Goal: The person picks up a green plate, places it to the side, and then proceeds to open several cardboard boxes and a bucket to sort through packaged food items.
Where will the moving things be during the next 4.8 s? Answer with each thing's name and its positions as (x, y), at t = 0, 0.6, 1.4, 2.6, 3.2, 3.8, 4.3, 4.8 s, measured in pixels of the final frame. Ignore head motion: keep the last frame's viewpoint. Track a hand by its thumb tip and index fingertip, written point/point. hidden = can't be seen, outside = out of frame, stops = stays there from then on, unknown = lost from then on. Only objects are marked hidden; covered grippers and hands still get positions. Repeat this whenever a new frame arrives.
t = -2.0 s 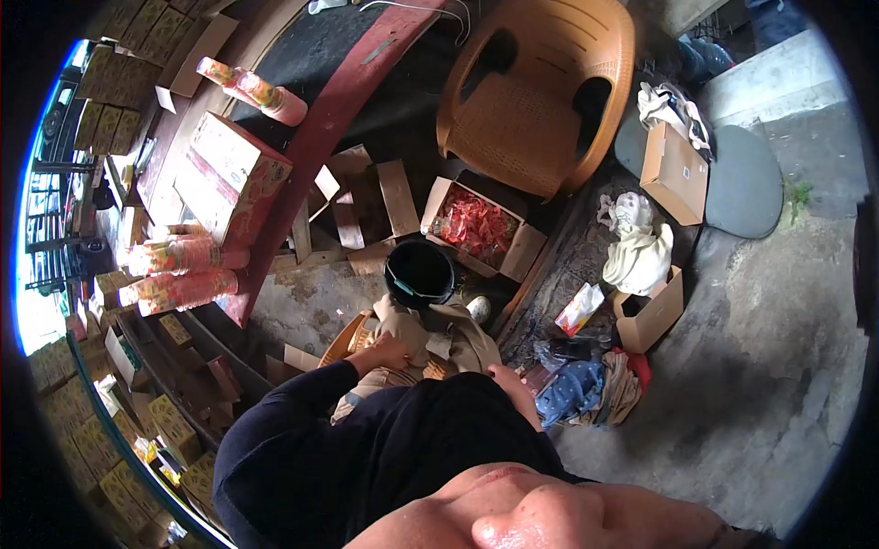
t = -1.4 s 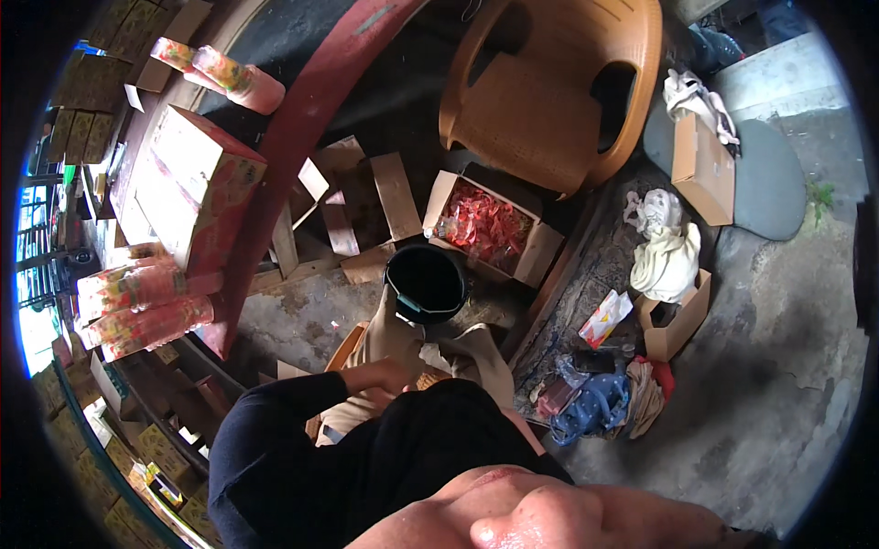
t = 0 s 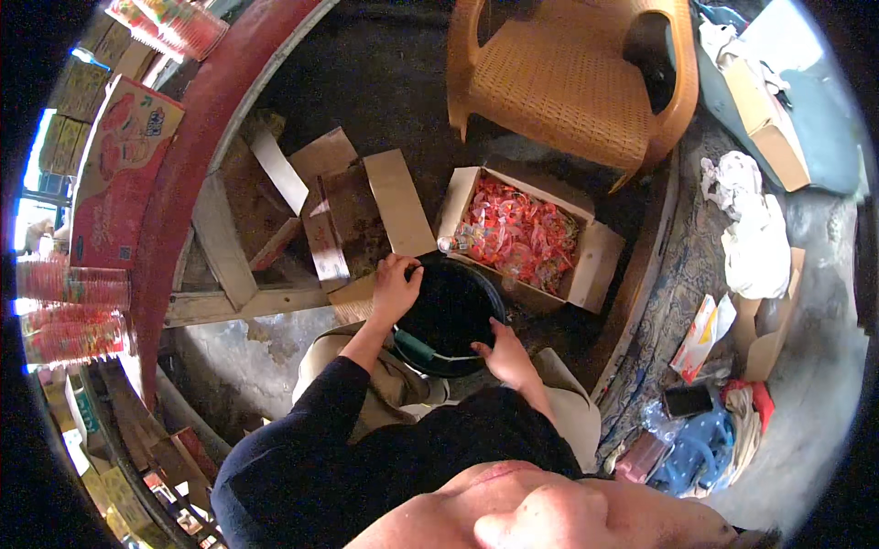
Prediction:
black bucket with teal handle grip: (445, 317) (444, 314) (458, 356) (472, 377) stops
green plastic basin: hidden hidden (130, 458) (130, 458) (307, 345) (453, 363) (643, 390) (653, 487)
left hand: (419, 270)/(415, 266) (422, 279)/(405, 275) (397, 318)/(396, 297) (307, 479)/(302, 460) (255, 507)/(263, 491) (315, 424)/(337, 419) (402, 365)/(407, 357) (370, 292)/(372, 274)
right hand: (475, 344)/(496, 317) (485, 327)/(507, 310) (501, 340)/(526, 315) (460, 394)/(460, 350) (364, 507)/(368, 488) (567, 488)/(559, 473) (662, 411)/(658, 391) (642, 520)/(641, 516)

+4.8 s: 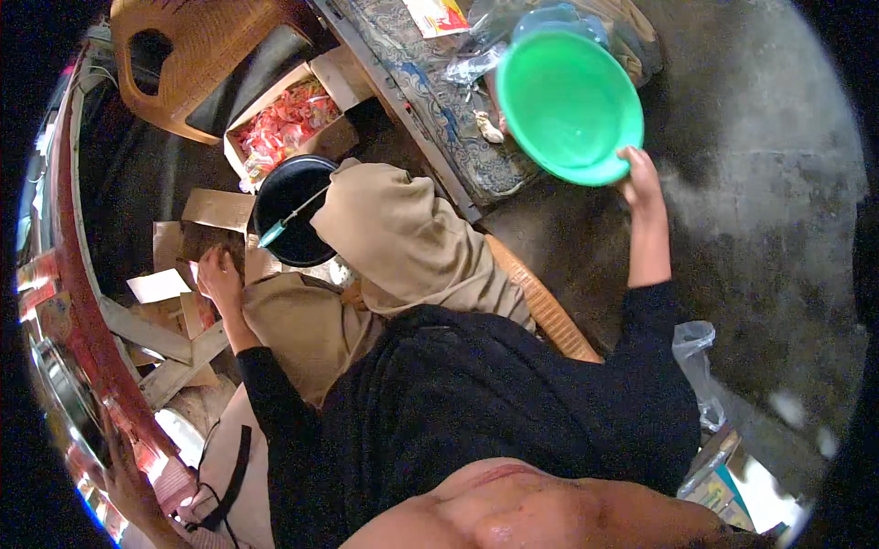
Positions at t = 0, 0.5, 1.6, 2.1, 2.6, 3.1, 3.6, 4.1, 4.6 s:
black bucket with teal handle grip: (294, 210) (294, 210) (294, 210) (294, 210) (294, 210) (305, 207) (304, 214) (313, 224) (313, 224)
green plastic basin: (569, 107) (614, 218) (527, 217) (529, 214) (530, 214) (534, 211) (542, 204) stops
left hand: (226, 255)/(217, 246) (237, 253)/(229, 245) (246, 255)/(239, 243) (258, 256)/(249, 245) (271, 241)/(265, 226) (304, 210)/(294, 200) (316, 207)/(307, 191) (237, 275)/(239, 268) (296, 392)/(300, 392)
right hand: (619, 146)/(613, 144) (624, 255)/(622, 248) (555, 227)/(553, 220) (517, 214)/(526, 210) (528, 216)/(537, 213) (547, 211)/(554, 208) (600, 203)/(610, 202) (587, 59)/(600, 44) (226, 174)/(213, 160)

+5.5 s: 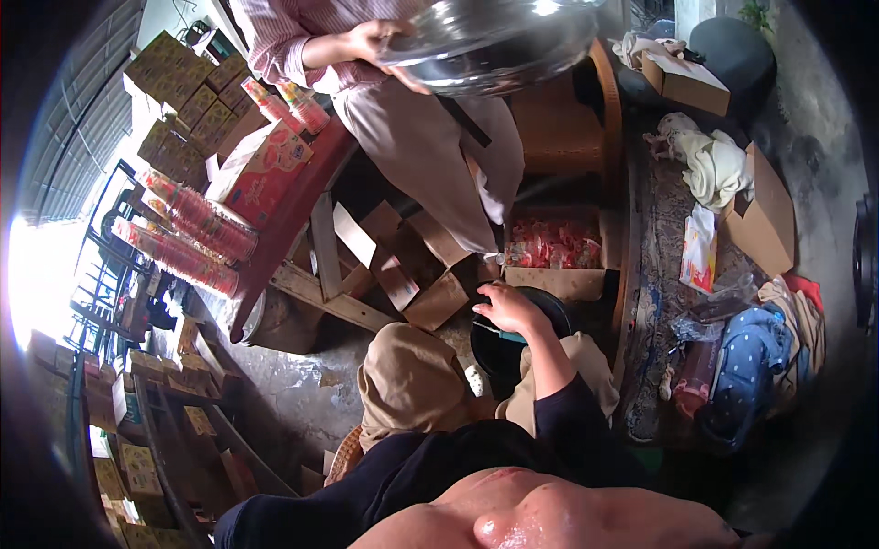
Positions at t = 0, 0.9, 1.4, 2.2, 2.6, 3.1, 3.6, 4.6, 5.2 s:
left hand: (358, 458)/(352, 457) (342, 512)/(333, 507) (403, 321)/(398, 297) (446, 269)/(444, 264) (429, 286)/(419, 279) (470, 264)/(465, 245) (476, 249)/(471, 249) (475, 297)/(470, 289) (465, 297)/(459, 287)
right hand: (476, 307)/(483, 289) (494, 297)/(503, 280) (540, 293)/(551, 281) (545, 298)/(555, 293) (543, 295)/(555, 289) (542, 292)/(555, 282) (546, 293)/(553, 282) (630, 76)/(646, 37) (554, 275)/(572, 254)

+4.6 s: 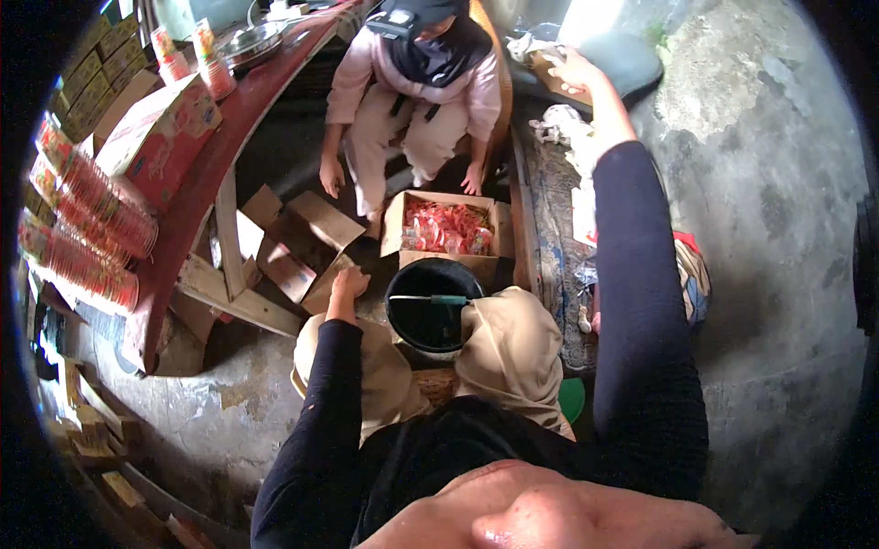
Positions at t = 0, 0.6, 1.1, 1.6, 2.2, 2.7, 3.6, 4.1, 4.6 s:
open cardboard box of red wrappers: (448, 229) (428, 231) (429, 234) (427, 232) (427, 233) (438, 236) (434, 234) (433, 235) (441, 236)
left hand: (369, 276)/(360, 270) (364, 276)/(353, 268) (365, 282)/(353, 277) (362, 283)/(351, 278) (368, 296)/(357, 295) stops
right hand: (548, 74)/(566, 46) (460, 241)/(469, 222) (464, 253)/(467, 233) (466, 252)/(467, 234) (466, 255)/(469, 237) (469, 257)/(472, 240) (465, 257)/(470, 246) stops

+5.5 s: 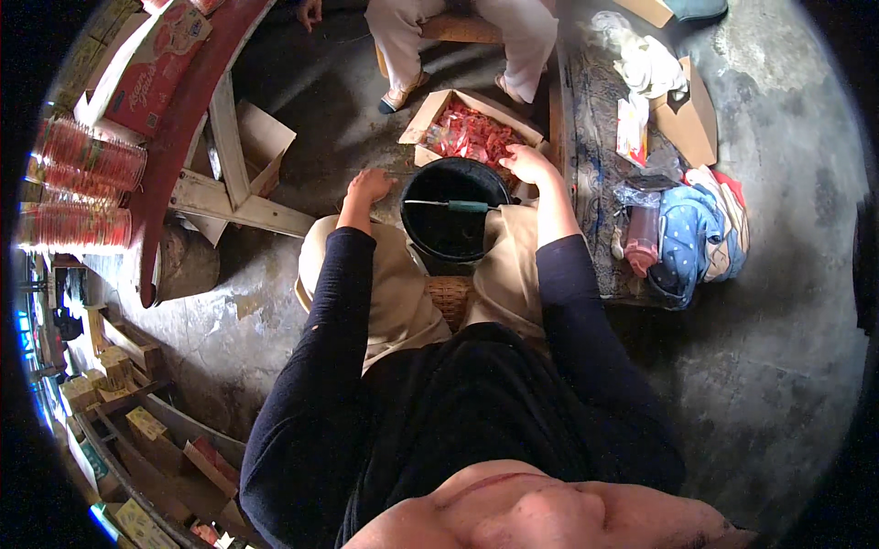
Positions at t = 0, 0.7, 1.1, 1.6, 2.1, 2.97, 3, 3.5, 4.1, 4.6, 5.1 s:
black bucket with teal handle grip: (456, 211) (455, 215) (431, 212) (413, 192) (433, 196) (441, 202) (440, 203) (440, 207) (446, 206) (402, 219) (402, 219)
open cardboard box of red wrappers: (474, 135) (475, 136) (475, 144) (452, 131) stops
sealed red Asam Jawa carton: (148, 66) (148, 66) (148, 66) (148, 66) (148, 66) (148, 66) (148, 66) (148, 66) (148, 66) (148, 66) (144, 88)
left hand: (394, 181)/(385, 176) (468, 212)/(460, 207) (435, 188)/(426, 179) (415, 171)/(408, 165) (422, 162)/(414, 158) (457, 223)/(448, 218) (457, 230)/(448, 224) (455, 260)/(455, 249) (446, 165)/(435, 153) (144, 149)/(137, 140) (171, 99)/(150, 103)
right hand: (500, 160)/(509, 147) (497, 166)/(506, 152) (502, 162)/(511, 147) (495, 159)/(504, 147) (488, 160)/(501, 159) (609, 207)/(614, 207) (612, 216)/(617, 216) (616, 239)/(620, 239) (627, 241)/(626, 245) (622, 237)/(629, 239) (602, 189)/(620, 173)

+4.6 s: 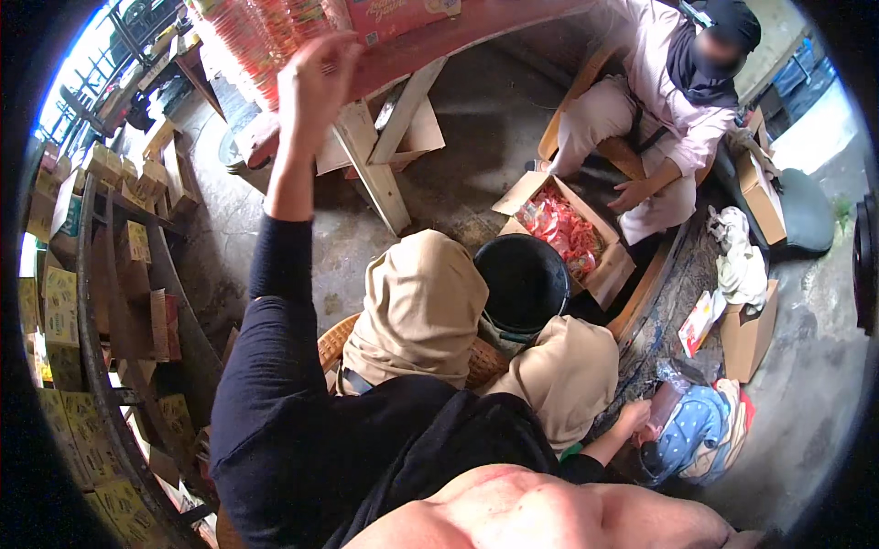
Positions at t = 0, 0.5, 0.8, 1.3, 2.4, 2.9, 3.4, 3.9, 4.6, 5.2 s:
sealed red Asam Jawa carton: (398, 16) (384, 3) outside outside (405, 17) (423, 15) (428, 15) (457, 43) (541, 130) (513, 166)
left hand: (355, 50)/(354, 37) (397, 33)/(376, 19) (407, 28)/(353, 18) (399, 25)/(339, 14) (444, 99)/(384, 42) (360, 67)/(373, 70) (367, 54)/(391, 50) (369, 78)/(412, 68) (459, 123)/(491, 125) (458, 142)/(480, 153)
right hand: (637, 400)/(641, 405) (650, 352)/(670, 347) (626, 189)/(638, 169) outside (525, 0)/(505, 10) (541, 13)/(526, 18) (544, 22)/(523, 21) (579, 78)/(558, 71) (653, 204)/(629, 170) (584, 204)/(576, 195)

